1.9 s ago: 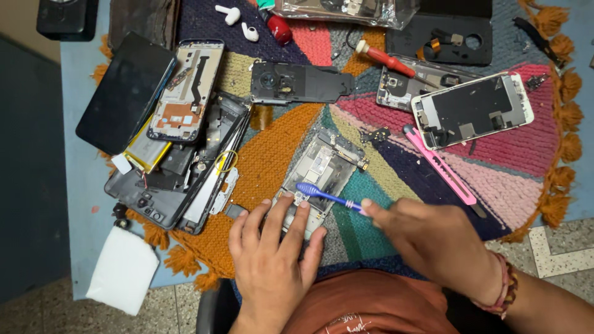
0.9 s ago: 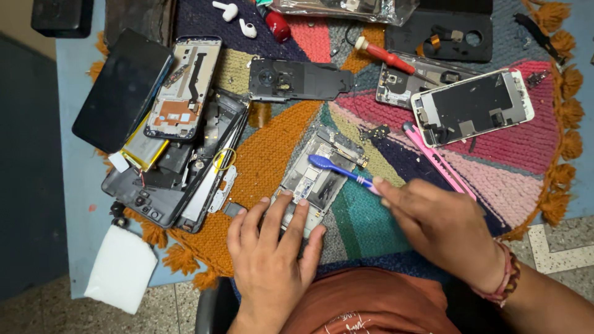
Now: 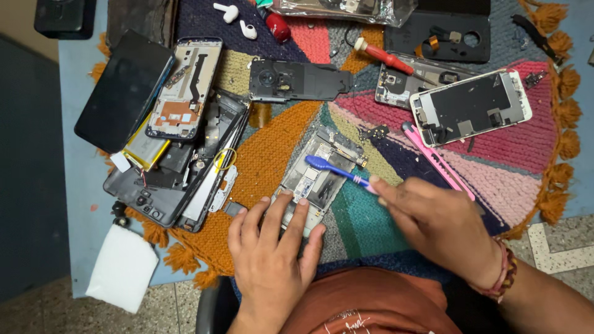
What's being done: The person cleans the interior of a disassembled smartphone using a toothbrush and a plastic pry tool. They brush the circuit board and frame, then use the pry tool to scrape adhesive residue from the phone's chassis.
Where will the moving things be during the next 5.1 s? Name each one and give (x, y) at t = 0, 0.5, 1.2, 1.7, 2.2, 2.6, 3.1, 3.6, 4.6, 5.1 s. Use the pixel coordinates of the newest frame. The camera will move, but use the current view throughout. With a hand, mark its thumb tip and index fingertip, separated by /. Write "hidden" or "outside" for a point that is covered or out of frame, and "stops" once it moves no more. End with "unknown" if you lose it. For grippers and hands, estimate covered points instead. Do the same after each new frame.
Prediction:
blue and pink toothbrush: (371, 187) (367, 198) (371, 191) (369, 195) (365, 206) (372, 190) (364, 206) (367, 205) (367, 207) (364, 211)

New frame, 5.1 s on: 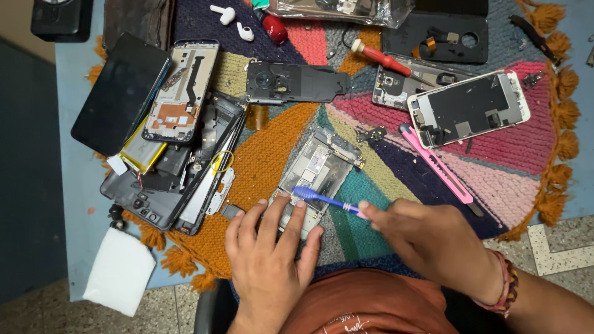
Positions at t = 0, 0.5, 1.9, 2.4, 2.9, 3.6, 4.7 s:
blue and pink toothbrush: (361, 212) (368, 197) (369, 199) (375, 186) (385, 184) (390, 155) (390, 155)
pink utility knife: (438, 167) (438, 167) (438, 167) (438, 167) (438, 167) (438, 163) (466, 172)
left hand: (317, 230)/(301, 203) (317, 230)/(300, 203) (316, 231)/(300, 203) (316, 231)/(300, 204) (317, 230)/(301, 205) (316, 232)/(304, 207) (309, 201)/(300, 181)
right hand: (383, 223)/(362, 199) (384, 219)/(365, 193) (385, 221)/(366, 198) (388, 214)/(371, 191) (403, 206)/(397, 175) (457, 182)/(464, 157) (495, 197)/(488, 160)

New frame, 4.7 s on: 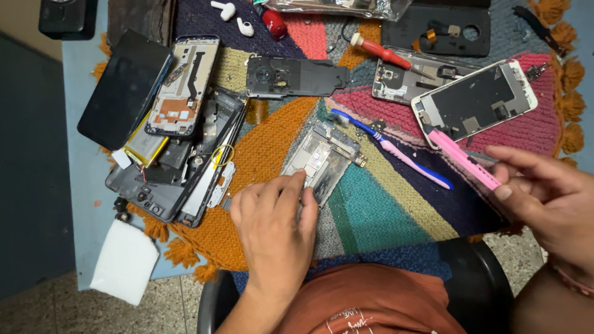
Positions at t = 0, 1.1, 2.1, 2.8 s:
pink utility knife: (470, 165) (496, 151) (413, 229) (405, 222)
left hand: (309, 193)/(301, 173) (318, 202)/(311, 186) (338, 232)/(327, 200) (338, 231)/(328, 200)
right hand: (500, 190)/(493, 153) (493, 179)/(474, 191) (371, 214)/(374, 200) (364, 215)/(363, 200)

